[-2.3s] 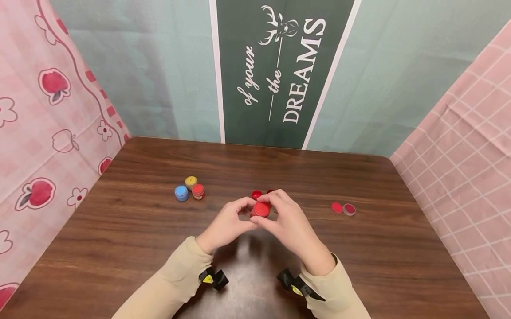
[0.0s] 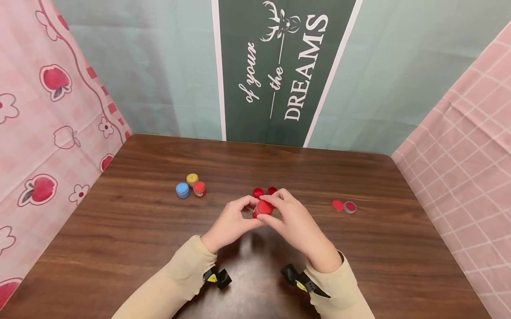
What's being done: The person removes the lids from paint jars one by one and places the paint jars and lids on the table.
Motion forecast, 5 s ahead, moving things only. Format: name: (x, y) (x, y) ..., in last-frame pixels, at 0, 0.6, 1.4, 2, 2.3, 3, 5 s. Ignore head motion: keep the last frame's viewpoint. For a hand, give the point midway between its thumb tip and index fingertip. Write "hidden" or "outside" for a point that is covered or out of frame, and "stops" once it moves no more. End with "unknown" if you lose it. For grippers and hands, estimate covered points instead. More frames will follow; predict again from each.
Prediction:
red paint jar: (260, 213) (260, 213) (260, 212) (267, 217) (276, 214) (288, 200) (287, 196)
orange-red jar lid: (264, 207) (265, 208) (265, 208) (272, 211) (294, 207) (341, 215) hidden
left hand: (270, 216) (270, 216) (269, 216) (278, 220) (284, 218) (293, 200) (187, 193)
right hand: (264, 212) (266, 214) (266, 214) (271, 216) (296, 210) (347, 218) (342, 200)

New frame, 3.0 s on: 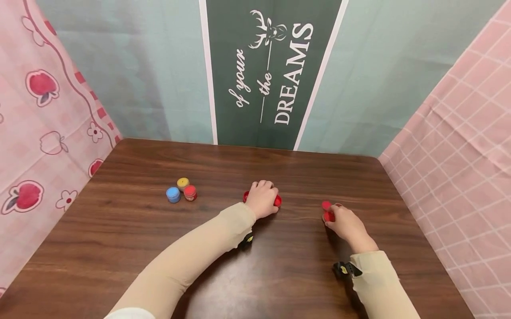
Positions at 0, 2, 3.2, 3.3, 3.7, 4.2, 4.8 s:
orange-red jar lid: (328, 216) hidden (350, 212) stops
blue paint jar with lid: (173, 195) (169, 192) (253, 215) stops
left hand: (283, 202) (177, 197) (262, 221) stops
right hand: (335, 219) (329, 201) (252, 217) stops

